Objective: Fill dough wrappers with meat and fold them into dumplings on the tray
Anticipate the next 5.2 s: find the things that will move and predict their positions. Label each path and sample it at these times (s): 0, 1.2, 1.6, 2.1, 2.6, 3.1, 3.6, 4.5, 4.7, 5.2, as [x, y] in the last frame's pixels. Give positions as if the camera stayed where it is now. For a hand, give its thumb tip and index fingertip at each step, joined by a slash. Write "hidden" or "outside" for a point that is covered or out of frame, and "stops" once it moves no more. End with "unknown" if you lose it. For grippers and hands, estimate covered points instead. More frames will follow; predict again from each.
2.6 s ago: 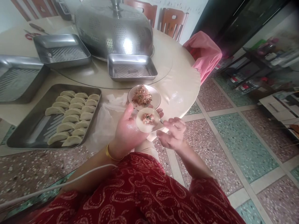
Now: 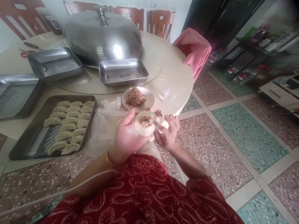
meat-filled dumpling wrapper: [146, 123] [147, 126] [148, 131] [144, 131] [146, 134] [142, 132] [141, 130] [132, 135] stops
left hand: [136, 109]/[153, 109] [139, 112]/[155, 110] [149, 121]/[156, 114] [153, 131]/[158, 134] [146, 131]/[154, 127] [142, 127]/[146, 117] [137, 128]/[138, 125] [128, 131]/[130, 133] [128, 133]/[129, 135] [126, 135]/[130, 135]
right hand: [155, 129]/[154, 127] [154, 131]/[155, 129] [148, 139]/[147, 143] [144, 141]/[144, 143] [147, 135]/[148, 131] [142, 132]/[137, 124] [147, 130]/[143, 127] [137, 134]/[134, 134] [134, 136]/[131, 138] [135, 134]/[128, 132]

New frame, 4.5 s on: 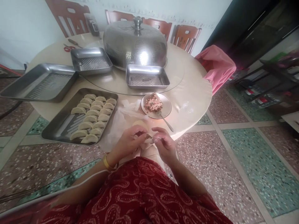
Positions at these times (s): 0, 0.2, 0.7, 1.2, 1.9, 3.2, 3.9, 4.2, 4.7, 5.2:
meat-filled dumpling wrapper: [149, 139] [148, 138] [149, 139] [145, 141] [144, 143] [144, 140] stops
left hand: [146, 134]/[146, 136] [147, 136]/[146, 139] [146, 138]/[149, 139] [143, 137]/[142, 141] [145, 143]/[145, 141] [141, 139]/[141, 142] [140, 141]/[138, 141] [138, 140]/[136, 144] [140, 141]/[139, 144] [141, 141]/[141, 139]
right hand: [154, 139]/[152, 139] [151, 140]/[149, 142] [153, 139]/[148, 136] [150, 142]/[146, 142] [151, 141]/[146, 140] [147, 142]/[143, 139] [149, 139]/[144, 137] [149, 139]/[145, 136] [148, 140]/[143, 137] [147, 141]/[143, 137]

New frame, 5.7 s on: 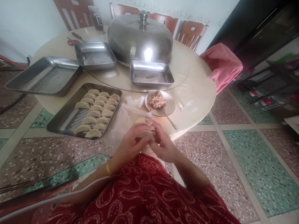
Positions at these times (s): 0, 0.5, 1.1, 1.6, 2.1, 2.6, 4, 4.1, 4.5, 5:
meat-filled dumpling wrapper: [146, 135] [151, 130] [148, 129] [141, 124] [141, 128] [145, 130] [149, 130] [150, 130] stops
left hand: [147, 136]/[151, 129] [147, 126]/[147, 122] [145, 127]/[145, 123] [138, 120]/[142, 121] [140, 126]/[142, 123] [145, 127]/[146, 126] [149, 128]/[149, 129] [149, 128]/[149, 129] [153, 132]/[154, 131] [153, 131]/[153, 130]
right hand: [148, 141]/[146, 120] [153, 134]/[155, 129] [149, 132]/[149, 123] [145, 126]/[141, 119] [148, 130]/[144, 129] [152, 134]/[149, 131] [159, 128]/[156, 126] [159, 129]/[157, 127] [160, 129]/[159, 131] [158, 130]/[155, 131]

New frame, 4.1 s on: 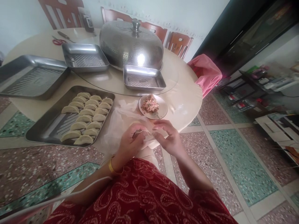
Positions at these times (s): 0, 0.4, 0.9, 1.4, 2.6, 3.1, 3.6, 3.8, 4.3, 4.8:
meat-filled dumpling wrapper: [145, 134] [146, 135] [147, 135] [148, 136] [165, 147] hidden hidden hidden [166, 151] [165, 151]
left hand: [144, 132]/[144, 133] [148, 135]/[149, 135] [149, 134]/[148, 134] [152, 135]/[153, 133] [168, 149]/[169, 150] [163, 149]/[167, 149] [167, 151]/[166, 151] [168, 151]/[170, 148] [168, 149]/[168, 151] [168, 152]/[165, 154]
right hand: [154, 133]/[152, 130] [154, 132]/[154, 134] [153, 133]/[151, 134] [156, 137]/[153, 136] [171, 127]/[154, 121] unknown

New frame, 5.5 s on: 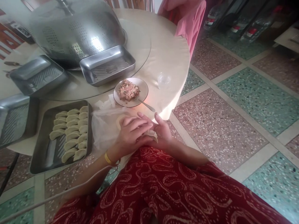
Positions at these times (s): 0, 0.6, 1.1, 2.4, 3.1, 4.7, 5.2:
meat-filled dumpling wrapper: [152, 134] [147, 136] [148, 135] [146, 134] [145, 135] [149, 141] [145, 140]
left hand: [152, 135]/[151, 129] [145, 136]/[145, 134] [141, 135]/[141, 134] [137, 136]/[137, 137] [139, 138]/[135, 139] [149, 145]/[150, 138] [145, 144]/[146, 133]
right hand: [154, 114]/[136, 114] [152, 113]/[135, 115] [152, 114]/[135, 114] [153, 115]/[138, 111] [149, 116]/[134, 114] [144, 122]/[131, 125] [145, 121]/[130, 123]

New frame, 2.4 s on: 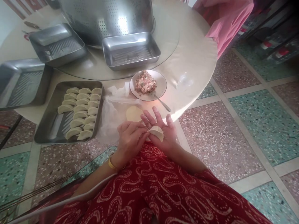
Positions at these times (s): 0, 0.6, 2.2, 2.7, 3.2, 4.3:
meat-filled dumpling wrapper: [156, 133] [154, 133] [157, 140] [153, 138] [137, 143] [71, 116]
left hand: [147, 132]/[147, 133] [147, 134]/[144, 135] [157, 144]/[160, 138] [153, 141]/[157, 132] [133, 147]/[139, 142] [70, 120]/[75, 116]
right hand: [166, 114]/[152, 107] [162, 114]/[148, 108] [155, 119]/[142, 119] [156, 118]/[141, 117] unknown

